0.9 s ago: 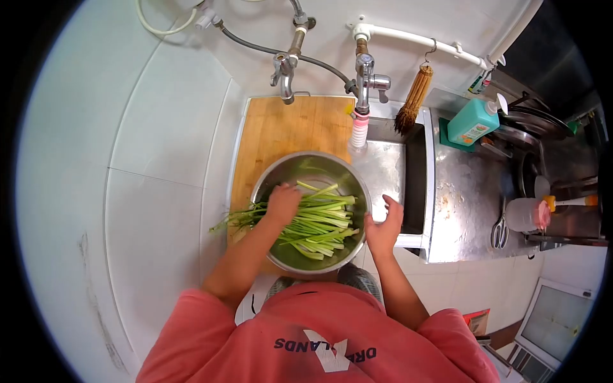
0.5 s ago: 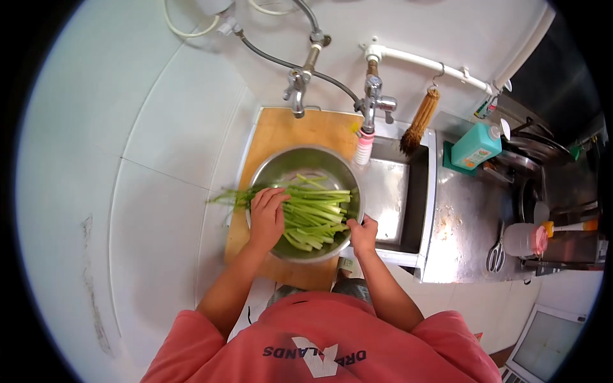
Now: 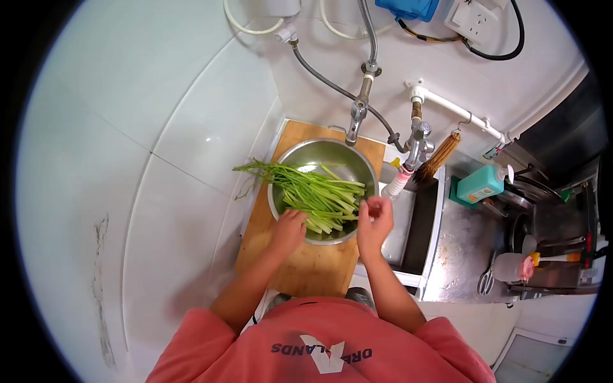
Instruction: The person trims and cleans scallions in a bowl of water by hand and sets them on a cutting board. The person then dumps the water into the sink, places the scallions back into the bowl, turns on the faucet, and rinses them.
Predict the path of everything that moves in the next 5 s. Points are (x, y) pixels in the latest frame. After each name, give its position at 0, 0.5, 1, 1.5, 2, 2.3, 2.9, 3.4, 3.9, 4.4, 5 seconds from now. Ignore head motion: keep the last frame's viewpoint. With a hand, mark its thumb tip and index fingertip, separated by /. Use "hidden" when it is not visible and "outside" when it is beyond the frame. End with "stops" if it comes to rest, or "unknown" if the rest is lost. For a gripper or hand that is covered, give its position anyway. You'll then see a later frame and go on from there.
bunch of green scallions: (311, 194) (311, 194) (311, 194) (311, 194) (313, 192) (311, 196) (314, 205) (317, 208) (317, 205) (311, 202) (309, 199)
chrome faucet lever handle: (352, 122) (356, 119) (371, 115) (374, 117) stops
left hand: (302, 226)/(305, 218) (308, 207)/(314, 200) (308, 218)/(316, 210) (310, 222)/(316, 213) (305, 206)/(310, 199) (293, 179)/(296, 171) (310, 179)/(309, 174) (332, 206)/(334, 177) (314, 206)/(342, 184) (309, 219)/(326, 189) (327, 220)/(343, 196)
right hand: (362, 203)/(370, 201) (348, 122)/(363, 130) (367, 121)/(372, 127) (370, 118)/(375, 125) (336, 217)/(335, 212) (339, 222)/(339, 215) (350, 217)/(351, 209) (342, 199)/(342, 187) (355, 208)/(350, 195) (347, 214)/(344, 204) (348, 223)/(347, 214)

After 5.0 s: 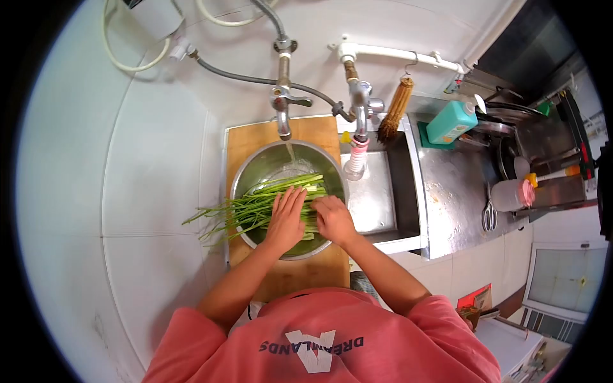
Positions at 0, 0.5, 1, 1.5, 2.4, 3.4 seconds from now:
left hand: (298, 221)/(304, 192) (318, 222)/(328, 203) (297, 229)/(303, 221) (265, 226)/(269, 212) (225, 228)/(221, 218) (247, 218)/(247, 203)
right hand: (321, 216)/(316, 207) (328, 235)/(325, 229) (323, 237)/(321, 232) (314, 230)/(310, 211) (255, 225)/(242, 198) (312, 217)/(309, 203)

